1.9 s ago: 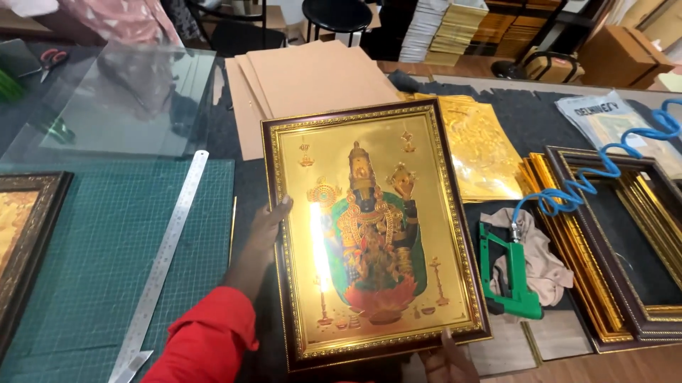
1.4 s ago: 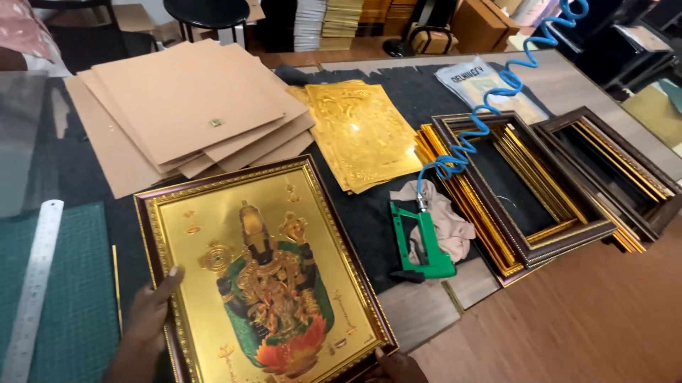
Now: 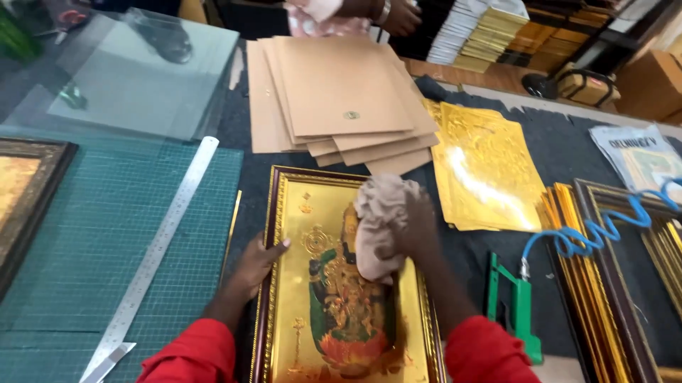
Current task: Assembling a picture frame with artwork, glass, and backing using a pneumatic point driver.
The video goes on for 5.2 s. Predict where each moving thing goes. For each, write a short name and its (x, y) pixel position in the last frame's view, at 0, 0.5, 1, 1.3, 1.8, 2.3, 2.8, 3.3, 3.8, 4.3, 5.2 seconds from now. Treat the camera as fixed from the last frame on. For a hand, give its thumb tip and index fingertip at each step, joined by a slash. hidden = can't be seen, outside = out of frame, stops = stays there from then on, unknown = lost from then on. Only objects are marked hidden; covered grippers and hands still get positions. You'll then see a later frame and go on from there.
framed gold deity picture with red lotus: (346, 282) (348, 279) (347, 272) (349, 277) (350, 280) (350, 279) (347, 278) (351, 273) (353, 273) (354, 275) (380, 252)
beige wiping cloth: (382, 221) (288, 279) (382, 217) (290, 222) (373, 289) (391, 295) (341, 231) (394, 272) (327, 210) (411, 302) (487, 283)
left hand: (288, 241)/(287, 233) (258, 233)/(282, 240) (279, 235)/(289, 234) (274, 238)/(287, 237) (274, 233)/(292, 234) (277, 231)/(290, 233) (276, 235)/(289, 234) (282, 236)/(292, 233) (278, 233)/(290, 230) (288, 236)/(294, 229) (287, 206)/(300, 203)
right hand: (387, 221)/(396, 203) (298, 301)/(286, 272) (376, 230)/(371, 210) (295, 250)/(294, 223) (397, 300)/(396, 288) (344, 328)/(336, 298) (301, 247)/(301, 219) (383, 289)/(378, 271) (291, 236)/(297, 200) (413, 318)/(406, 313) (465, 300)/(461, 294)

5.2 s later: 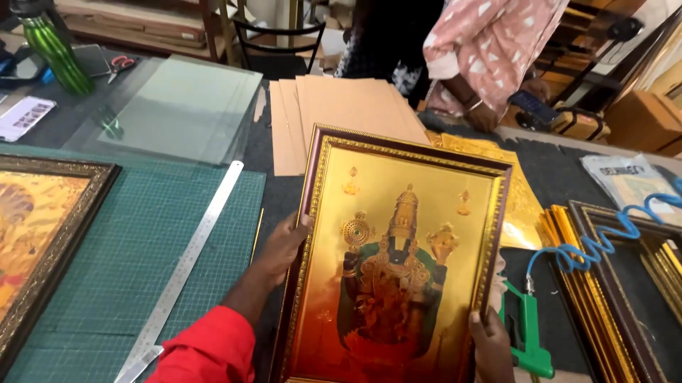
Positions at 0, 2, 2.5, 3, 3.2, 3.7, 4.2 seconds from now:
framed gold deity picture with red lotus: (394, 266) outside (377, 215) (155, 276) (95, 264) outside outside
left hand: (311, 220)/(321, 218) outside/(597, 364) (306, 287)/(313, 265) (19, 351)/(64, 328) outside outside outside

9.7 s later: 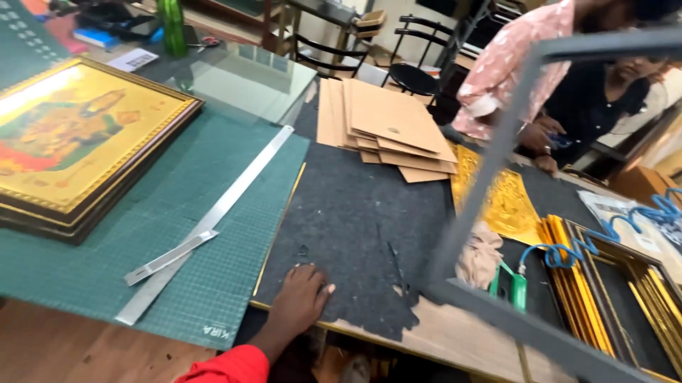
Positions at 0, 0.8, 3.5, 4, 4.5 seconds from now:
empty dark picture frame: (586, 213) (356, 258) (359, 176) stops
left hand: (333, 291)/(324, 280) (287, 278)/(279, 259) (277, 121)/(267, 104) (271, 116)/(260, 99) (245, 119)/(227, 123)
right hand: outside/(663, 325) (431, 308)/(435, 319) unknown

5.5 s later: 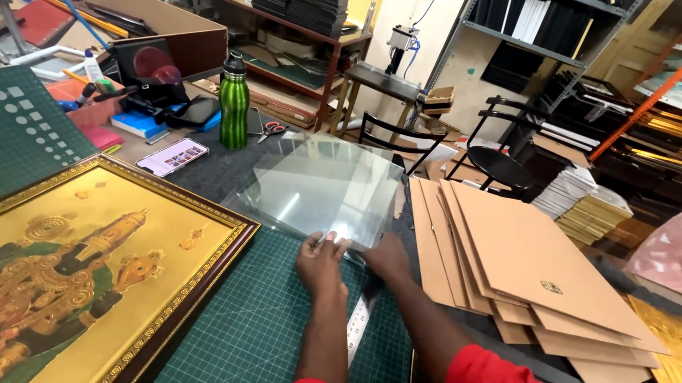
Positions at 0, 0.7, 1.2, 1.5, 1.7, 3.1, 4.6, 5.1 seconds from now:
empty dark picture frame: (500, 372) (500, 372) (500, 372) (500, 372) (500, 372) outside outside outside
clear glass pane: (325, 191) (362, 201) (574, 220) outside outside outside outside outside
left hand: (330, 237)/(322, 233) (329, 237)/(320, 233) (326, 248)/(319, 243) (308, 265)/(303, 275) (333, 296)/(304, 288) outside outside outside
right hand: (355, 242)/(377, 240) (445, 229)/(438, 221) outside unknown

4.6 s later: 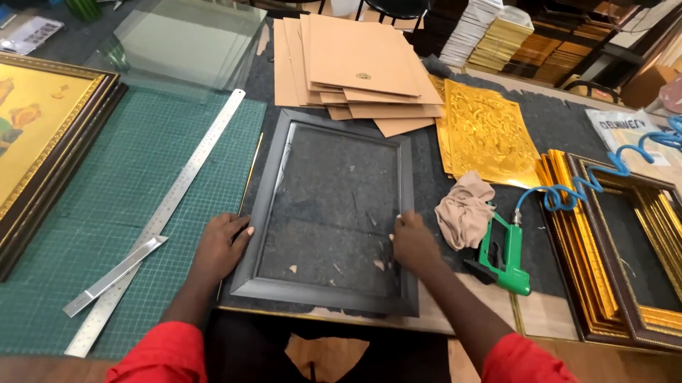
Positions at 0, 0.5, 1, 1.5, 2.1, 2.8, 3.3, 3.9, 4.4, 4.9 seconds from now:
empty dark picture frame: (330, 211) (336, 199) (328, 224) (329, 225) (329, 219) (322, 238) (302, 220) (291, 218) (289, 223) (283, 225)
clear glass pane: (332, 207) (337, 196) (333, 218) (333, 218) (329, 215) (322, 237) (303, 216) (293, 216) (292, 222) (287, 221)
left hand: (252, 231)/(249, 219) (268, 263)/(244, 226) (256, 264)/(239, 236) (253, 272)/(238, 240) (258, 256)/(236, 233) (233, 177)/(247, 158) (326, 275)/(338, 271) (296, 279)/(302, 281) (302, 282)/(301, 282) (351, 297)/(343, 294)
right hand: (390, 238)/(398, 224) (397, 278)/(425, 245) (381, 180)/(399, 161) (376, 170)/(394, 153) (393, 192)/(407, 193) (387, 278)/(385, 275) (344, 284)/(338, 281) (404, 315)/(394, 323) (384, 300)/(380, 290) (374, 305)/(375, 291)

